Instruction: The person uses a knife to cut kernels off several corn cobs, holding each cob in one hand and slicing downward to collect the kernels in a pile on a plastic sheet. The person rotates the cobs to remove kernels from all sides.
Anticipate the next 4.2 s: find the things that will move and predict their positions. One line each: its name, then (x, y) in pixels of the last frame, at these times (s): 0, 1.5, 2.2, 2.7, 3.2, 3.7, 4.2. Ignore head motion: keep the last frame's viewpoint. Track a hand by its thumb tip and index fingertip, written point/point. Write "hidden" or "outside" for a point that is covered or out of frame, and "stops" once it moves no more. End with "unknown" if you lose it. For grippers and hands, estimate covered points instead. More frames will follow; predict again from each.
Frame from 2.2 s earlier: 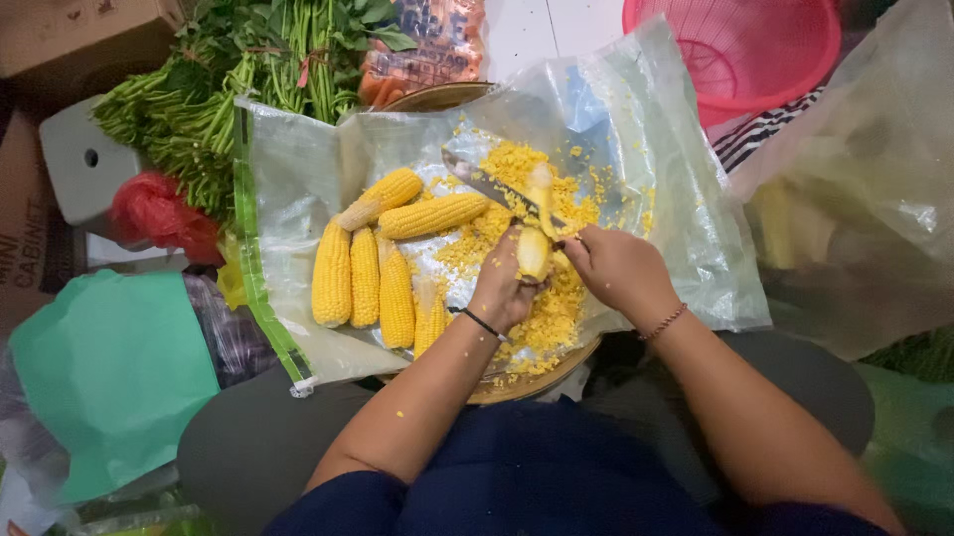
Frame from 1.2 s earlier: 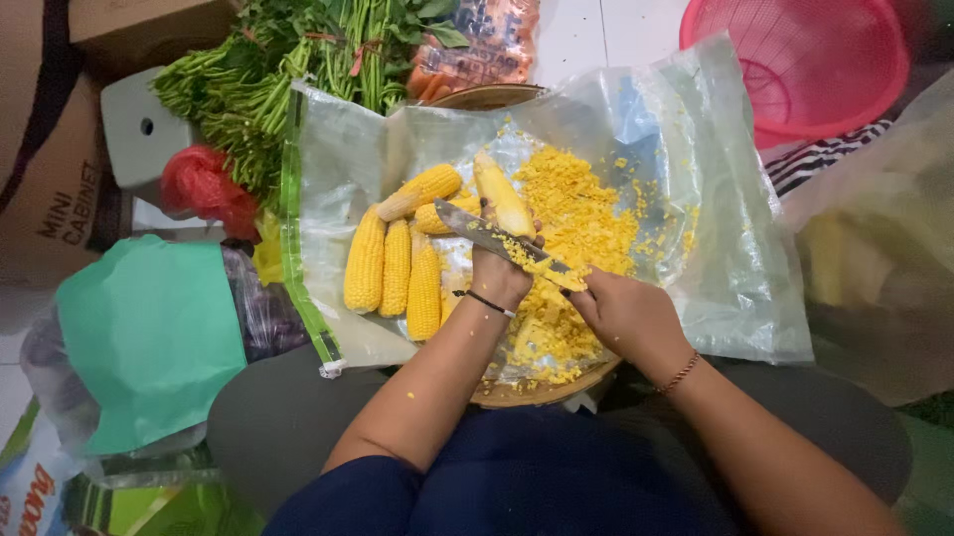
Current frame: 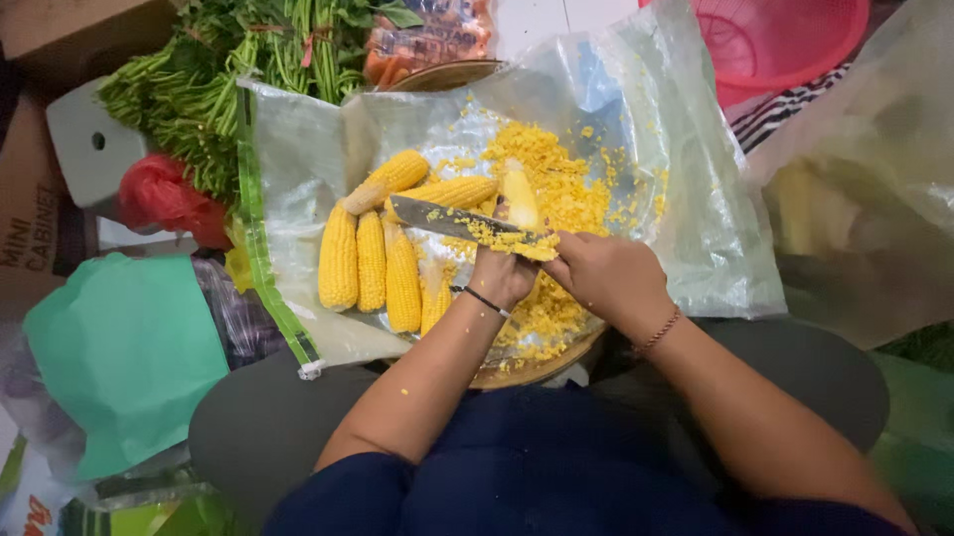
kitchen knife: (474, 228) (504, 178) (495, 191) (525, 163) (502, 215) (507, 166) (527, 159)
partly shaved corn cob: (522, 205) (540, 201) (532, 194) (541, 200) (511, 174) (551, 206) (544, 208)
left hand: (506, 205)/(522, 206) (518, 210)/(537, 211) (514, 207)/(533, 207) (517, 205)/(538, 204) (487, 188)/(514, 193) (527, 209)/(553, 217) (531, 209)/(547, 207)
right hand: (548, 265)/(570, 257) (565, 228)/(593, 240) (565, 233)/(588, 239) (583, 212)/(611, 230) (572, 252)/(604, 267) (569, 213)/(596, 227) (588, 213)/(606, 229)

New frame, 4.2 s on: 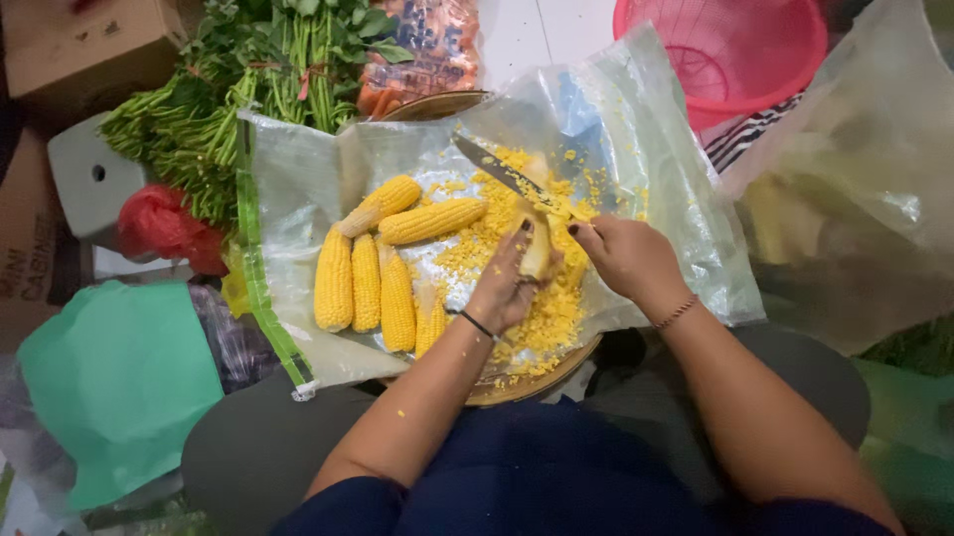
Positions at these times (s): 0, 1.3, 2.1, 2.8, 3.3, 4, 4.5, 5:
kitchen knife: (517, 180) (479, 223) (486, 215) (512, 177) (476, 248) (478, 223) (493, 203) (511, 175)
partly shaved corn cob: (535, 226) (520, 225) (508, 217) (534, 236) (469, 206) (522, 228) (530, 232) (545, 243)
left hand: (522, 227)/(538, 225) (503, 238)/(521, 232) (490, 220)/(512, 226) (516, 231)/(539, 231) (456, 205)/(465, 197) (504, 230)/(520, 236) (514, 239)/(522, 226) (526, 243)/(541, 234)
right hand: (577, 229)/(595, 244) (544, 270)/(569, 277) (550, 262)/(570, 272) (568, 230)/(587, 245) (544, 288)/(566, 297) (544, 265)/(568, 279) (557, 246)/(578, 260) (570, 227)/(589, 243)

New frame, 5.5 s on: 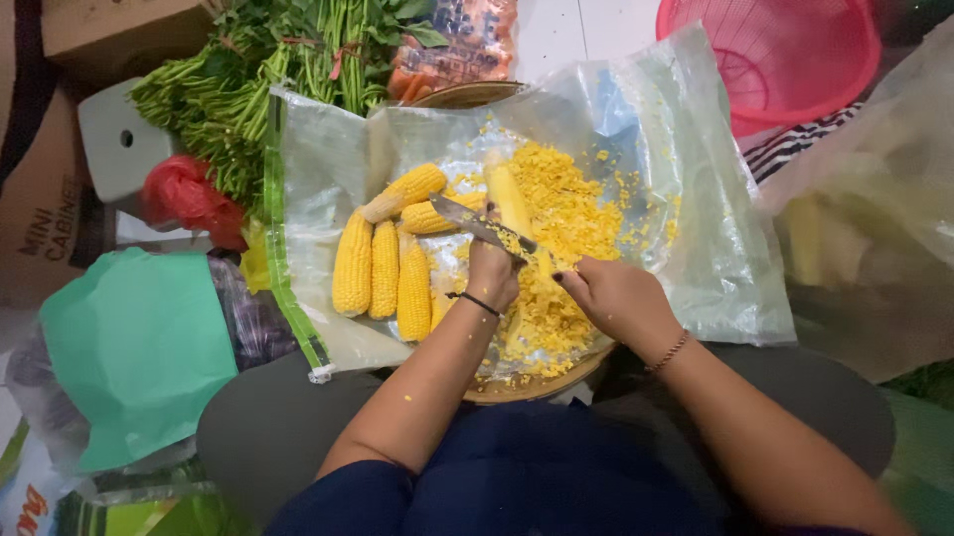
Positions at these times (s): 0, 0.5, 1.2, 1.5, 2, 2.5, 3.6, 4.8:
kitchen knife: (496, 235) (501, 221) (512, 205) (515, 200) (525, 183) (501, 225) (495, 229) (540, 163)
partly shaved corn cob: (507, 201) (518, 203) (533, 214) (535, 214) (551, 224) (496, 196) (517, 214) (550, 235)
left hand: (499, 215)/(501, 199) (507, 216)/(517, 206) (527, 225)/(536, 214) (524, 221)/(534, 215) (534, 226)/(551, 222) (478, 199)/(499, 201) (513, 219)/(526, 219) (529, 234)/(547, 231)
right hand: (562, 277)/(588, 289) (568, 266)/(592, 280) (576, 247)/(597, 263) (578, 242)/(602, 256) (587, 229)/(608, 245) (565, 274)/(592, 287) (562, 274)/(588, 283) (597, 219)/(610, 236)

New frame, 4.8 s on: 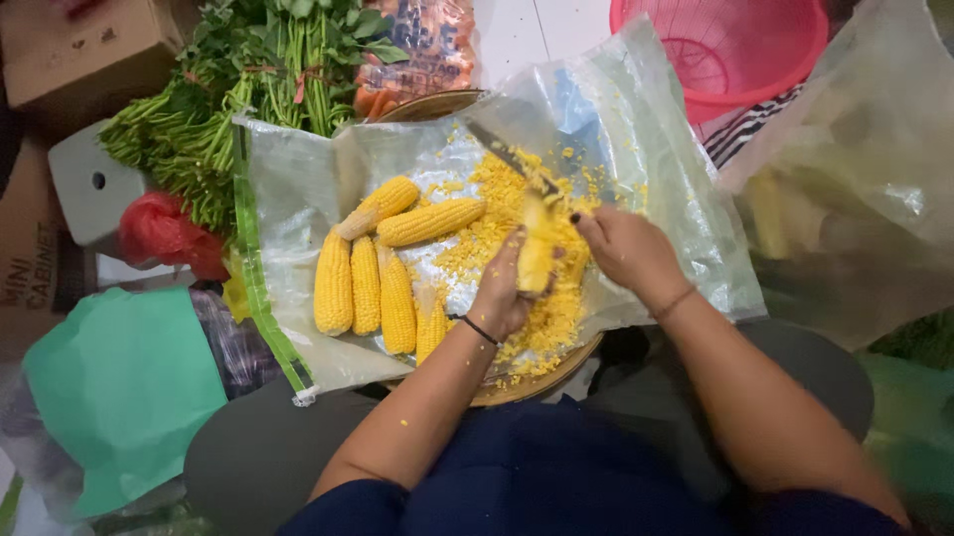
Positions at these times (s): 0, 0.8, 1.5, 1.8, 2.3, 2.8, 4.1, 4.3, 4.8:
kitchen knife: (522, 168) (471, 242) (486, 219) (494, 200) (502, 204) (476, 246) (477, 227) (483, 230) (511, 182)
partly shaved corn cob: (537, 238) (490, 217) (508, 220) (535, 234) (525, 230) (465, 206) (511, 226) (505, 223) (542, 238)
left hand: (517, 238)/(534, 234) (478, 222)/(495, 227) (494, 229)/(513, 227) (514, 237)/(536, 234) (508, 227)/(531, 230) (452, 212)/(471, 208) (498, 232)/(521, 233) (494, 220)/(517, 224) (528, 241)/(536, 227)
right hand: (580, 219)/(595, 235) (537, 280)/(566, 288) (553, 262)/(576, 274) (559, 245)/(578, 258) (567, 242)/(587, 254) (549, 283)/(568, 295) (544, 264)/(561, 274) (551, 269)/(571, 279) (570, 234)/(589, 247)

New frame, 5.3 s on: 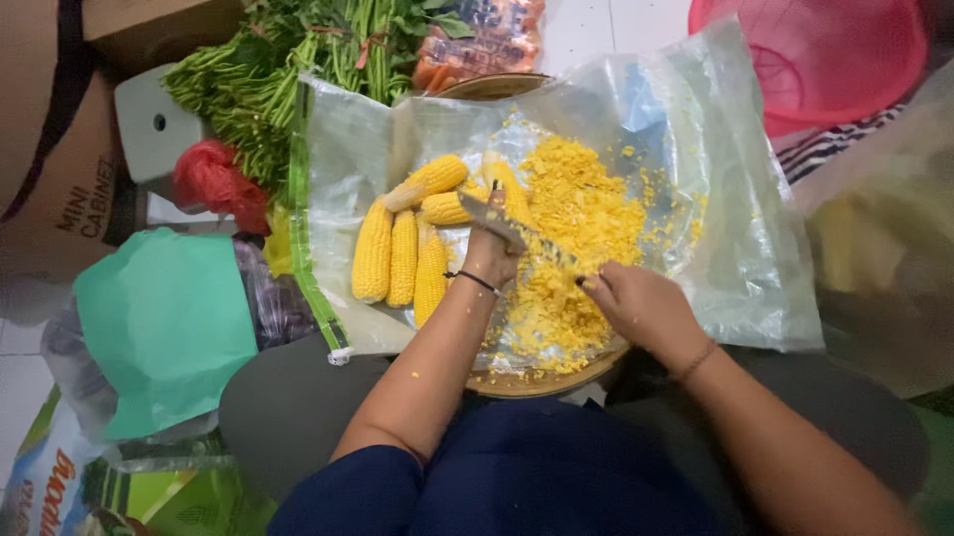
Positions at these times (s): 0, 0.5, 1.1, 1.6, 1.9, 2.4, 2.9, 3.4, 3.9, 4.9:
kitchen knife: (519, 237) (509, 244) (517, 240) (523, 230) (534, 209) (549, 188) (538, 205) (504, 249) (517, 227) (524, 208)
partly shaved corn cob: (505, 197) (530, 221) (537, 217) (537, 213) (557, 228) (569, 233) (538, 223) (512, 213) (530, 220) (552, 221)
left hand: (492, 196)/(513, 183) (518, 209)/(531, 207) (525, 212)/(538, 218) (531, 215)/(543, 214) (544, 221)/(562, 224) (556, 224)/(571, 228) (519, 204)/(540, 206) (492, 206)/(516, 205) (525, 226)/(535, 219) (545, 223)/(561, 223)
right hand: (587, 283)/(609, 292) (573, 289)/(598, 298) (581, 282)/(605, 290) (586, 274)/(608, 282) (592, 259)/(613, 272) (604, 241)/(621, 255) (596, 258)/(618, 272) (574, 291)/(600, 296) (579, 275)/(607, 287) (594, 258)/(613, 268)

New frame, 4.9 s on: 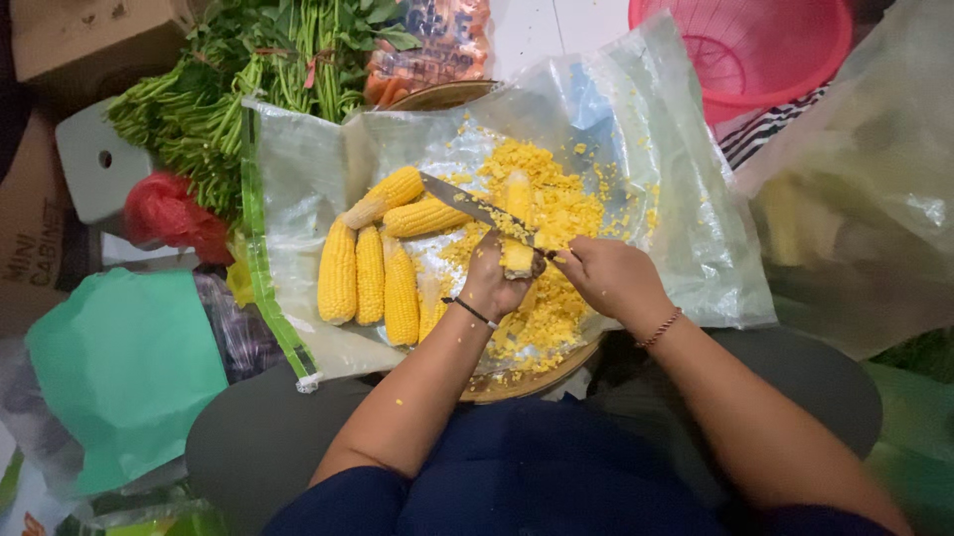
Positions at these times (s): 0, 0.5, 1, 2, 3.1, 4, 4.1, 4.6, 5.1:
kitchen knife: (487, 213) (496, 204) (528, 167) (486, 232) (522, 165) (484, 224) (486, 227) (510, 177) (485, 247)
partly shaved corn cob: (517, 223) (524, 229) (542, 243) (515, 218) (552, 247) (519, 228) (510, 220) (535, 238) (464, 203)
left hand: (511, 226)/(526, 225) (512, 225)/(521, 232) (523, 230)/(552, 239) (510, 222)/(522, 221) (534, 238)/(558, 244) (509, 231)/(526, 228) (498, 225)/(515, 223) (517, 234)/(537, 235) (455, 212)/(470, 206)
right hand: (560, 255)/(580, 264) (562, 248)/(583, 261) (585, 220)/(604, 236) (553, 270)/(576, 278) (582, 219)/(603, 236) (548, 264)/(574, 274) (551, 267)/(578, 277) (571, 225)/(595, 244) (549, 284)/(581, 296)

